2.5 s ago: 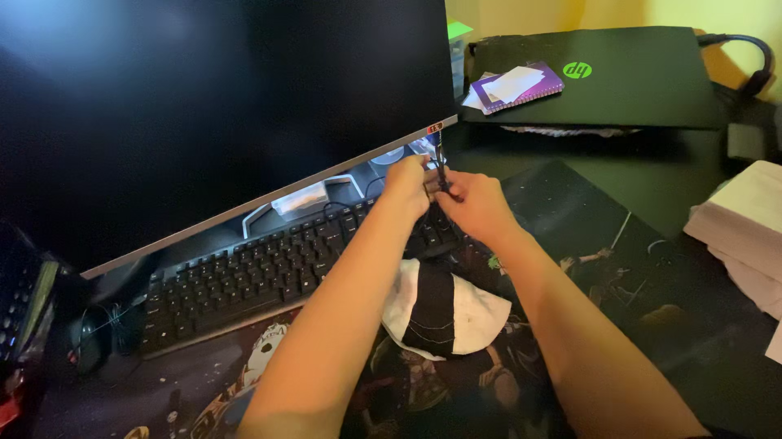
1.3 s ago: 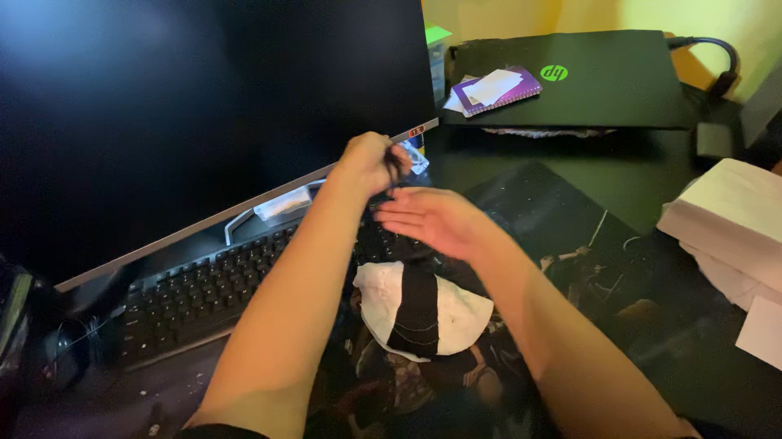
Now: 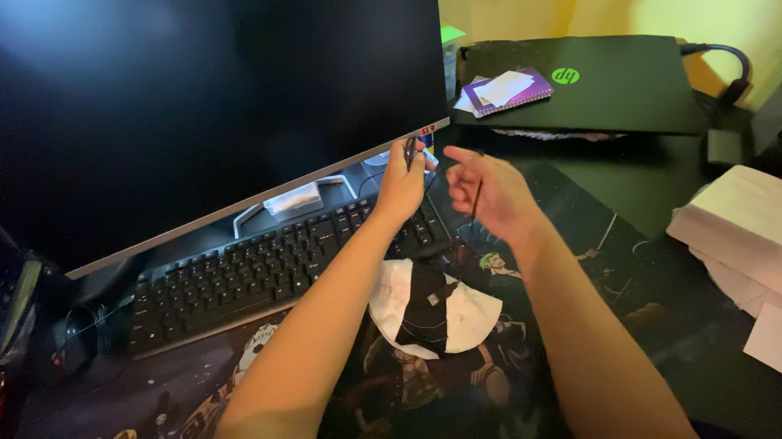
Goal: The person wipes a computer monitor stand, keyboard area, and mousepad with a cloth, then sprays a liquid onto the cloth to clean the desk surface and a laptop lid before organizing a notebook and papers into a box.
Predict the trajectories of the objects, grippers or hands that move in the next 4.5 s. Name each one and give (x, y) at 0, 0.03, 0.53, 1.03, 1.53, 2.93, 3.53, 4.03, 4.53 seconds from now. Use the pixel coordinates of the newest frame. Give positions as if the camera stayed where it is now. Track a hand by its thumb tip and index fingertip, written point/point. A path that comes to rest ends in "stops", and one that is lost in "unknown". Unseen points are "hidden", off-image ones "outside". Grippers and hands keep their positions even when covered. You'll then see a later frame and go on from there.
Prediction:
black keyboard: (283, 271) (283, 271) (283, 271) (283, 271) (283, 271) (283, 271) (283, 271) (277, 282) (271, 283)
black USB keyboard cable: (412, 155) (412, 155) (415, 161) (430, 169) (430, 184) (434, 167) (451, 190) (441, 196) (451, 178)
left hand: (421, 153)/(421, 146) (420, 154)/(421, 147) (419, 158)/(417, 159) (433, 166)/(441, 174) (419, 163)/(433, 170) (434, 152)/(426, 175) (447, 192)/(441, 193) (171, 282)/(149, 287) (141, 286)/(120, 310)
right hand: (465, 160)/(447, 159) (467, 161)/(449, 160) (494, 148)/(482, 159) (454, 152)/(452, 172) (428, 184)/(428, 174) (447, 160)/(439, 165) (446, 178)/(442, 182) (416, 209)/(457, 225) (433, 182)/(456, 191)

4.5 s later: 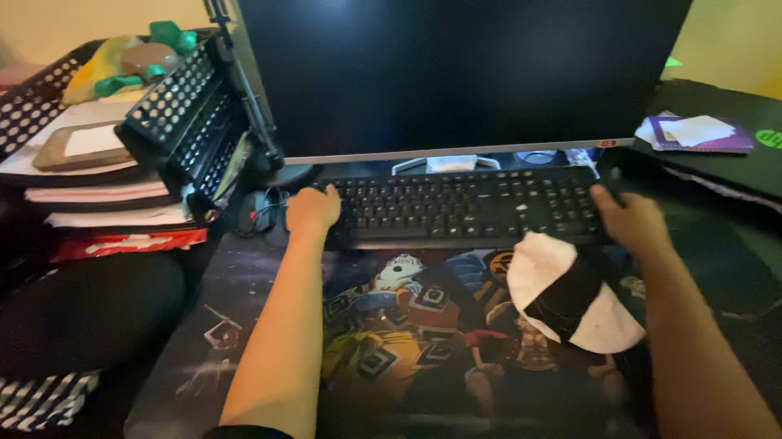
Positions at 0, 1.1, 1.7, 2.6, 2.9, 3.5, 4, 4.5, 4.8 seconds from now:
black keyboard: (462, 209) (194, 241) (150, 253) (130, 254) stops
black USB keyboard cable: (615, 193) (354, 207) (321, 280) (142, 227) (141, 219) (133, 203) (147, 216) stops
left hand: (333, 186)/(310, 198) outside outside (84, 206)/(76, 202) (127, 224)/(138, 192) (78, 205)/(77, 209) (103, 204)/(89, 203) (374, 202)/(360, 194) (446, 195)/(413, 166)
right hand: (596, 191)/(612, 208) (329, 204)/(349, 231) (283, 227)/(290, 258) (158, 218)/(168, 216) (158, 222)/(154, 196) (170, 227)/(164, 219) (173, 210)/(166, 204) (433, 204)/(437, 201) (552, 283)/(569, 257)

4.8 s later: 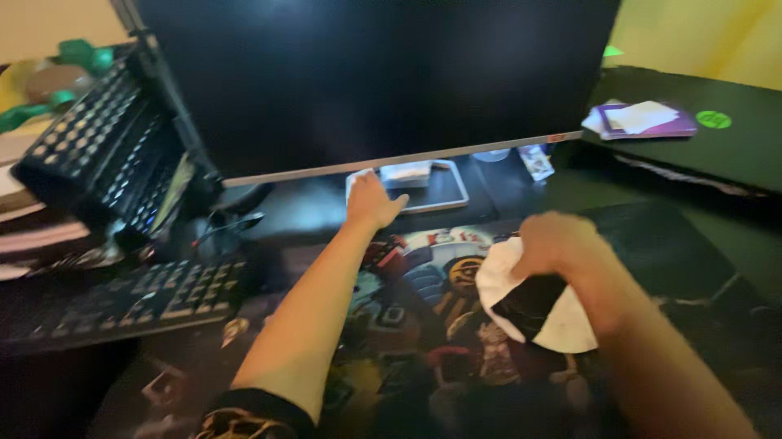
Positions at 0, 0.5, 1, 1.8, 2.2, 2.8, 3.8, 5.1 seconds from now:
white and black cloth: (538, 302) (518, 302) (513, 287) (465, 239) (474, 223) (431, 214) (466, 213) (465, 280)
clear card case with T label: (406, 171) (408, 175) (413, 169) (430, 248) (443, 243) (415, 232) (428, 226) (426, 212)
clear card case with blue label: (407, 182) (410, 185) (414, 181) (431, 262) (444, 264) (424, 265) stops
left hand: (406, 198)/(369, 171) (408, 196)/(389, 175) (411, 193)/(395, 174) (448, 275)/(429, 234) (452, 283)/(435, 214) (402, 198)/(417, 203) (456, 249)/(431, 193) (461, 265)/(437, 166)
right hand: (518, 280)/(532, 251) (499, 288)/(518, 245) (488, 294)/(494, 250) (439, 249)/(429, 223) (464, 210)/(459, 219) (438, 237)/(426, 195) (461, 197)/(459, 194) (463, 217)/(455, 222)

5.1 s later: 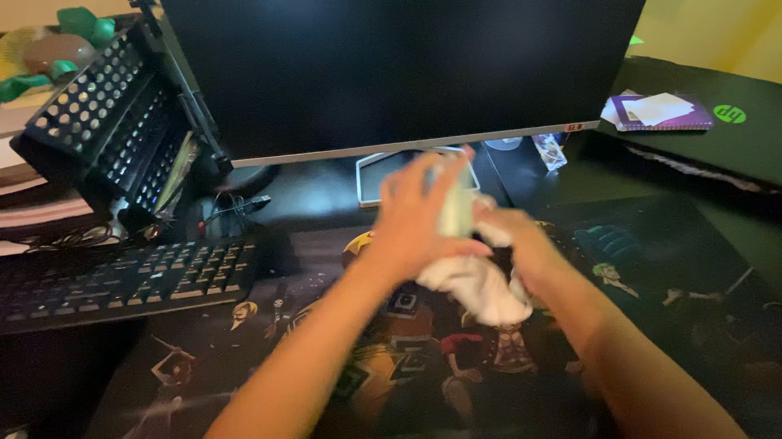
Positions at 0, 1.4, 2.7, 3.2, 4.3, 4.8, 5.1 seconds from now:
white and black cloth: (481, 274) (529, 219) (470, 266) (503, 235) (533, 192) (565, 184) (612, 167)
clear card case with T label: (455, 201) hidden (358, 244) (358, 244) hidden hidden (365, 246)
clear card case with blue label: (444, 256) (444, 256) (464, 207) (456, 207) (429, 183) (445, 264) (445, 264)
left hand: (483, 258)/(466, 154) (420, 270)/(415, 198) (473, 235)/(448, 177) (464, 233)/(438, 176) (449, 200)/(409, 160) (393, 201)/(400, 177) (381, 221)/(345, 198)
right hand: (483, 210)/(473, 215) (562, 183)/(552, 197) (501, 192)/(461, 199) (541, 175)/(520, 198) (593, 165)/(546, 151) (629, 170)/(602, 162) (666, 150)/(649, 138)

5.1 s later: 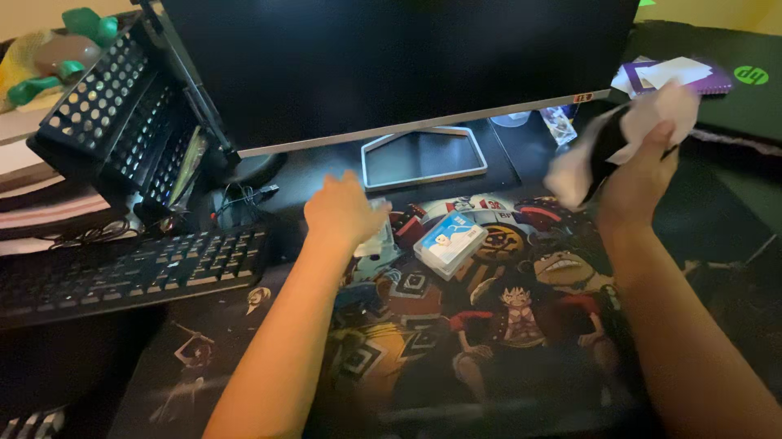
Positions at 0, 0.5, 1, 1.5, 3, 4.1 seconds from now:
white and black cloth: (621, 144) (541, 200) (545, 192) (545, 192) (545, 192) (348, 206)
clear card case with T label: (374, 232) (401, 209) (499, 206) (582, 213) hidden hidden
clear card case with blue label: (450, 244) (450, 244) (450, 244) (485, 236) (513, 238) hidden
left hand: (389, 207)/(353, 186) (396, 238)/(380, 185) (464, 223)/(444, 183) (482, 270)/(472, 213) (501, 268)/(506, 207) (386, 243)/(364, 210)
right hand: (677, 123)/(660, 113) (518, 192)/(524, 176) (509, 188)/(506, 186) (595, 198)/(597, 182) unknown

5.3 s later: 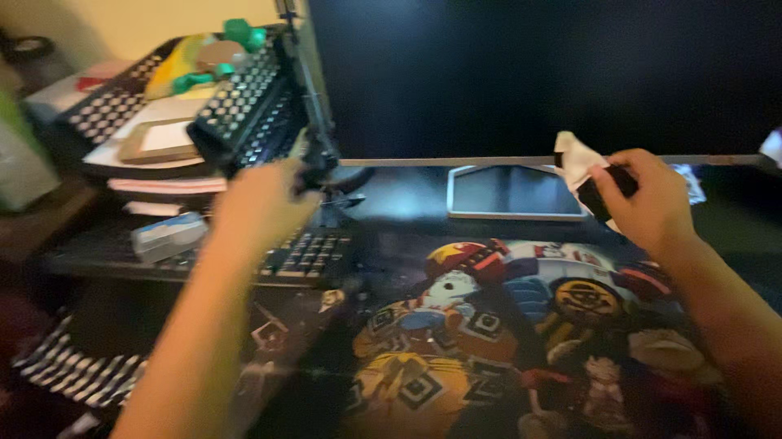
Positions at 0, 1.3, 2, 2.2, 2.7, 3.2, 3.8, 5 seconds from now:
white and black cloth: (591, 180) (644, 219) (641, 206) (632, 234) (574, 240) outside outside outside
small clear plastic packet: (692, 184) (692, 184) (692, 184) (692, 184) (692, 184) (692, 184) (752, 204) (762, 224)
left hand: (313, 206)/(300, 186) (490, 231)/(486, 227) (491, 233)/(489, 227) (492, 231)/(490, 225) (493, 213)/(486, 216) (700, 251)/(700, 231) (769, 253)/(766, 236) outside
right hand: (595, 177)/(607, 169) (628, 237)/(620, 223) (628, 221)/(618, 221) (619, 255)/(609, 239) (569, 258)/(556, 250) outside outside outside

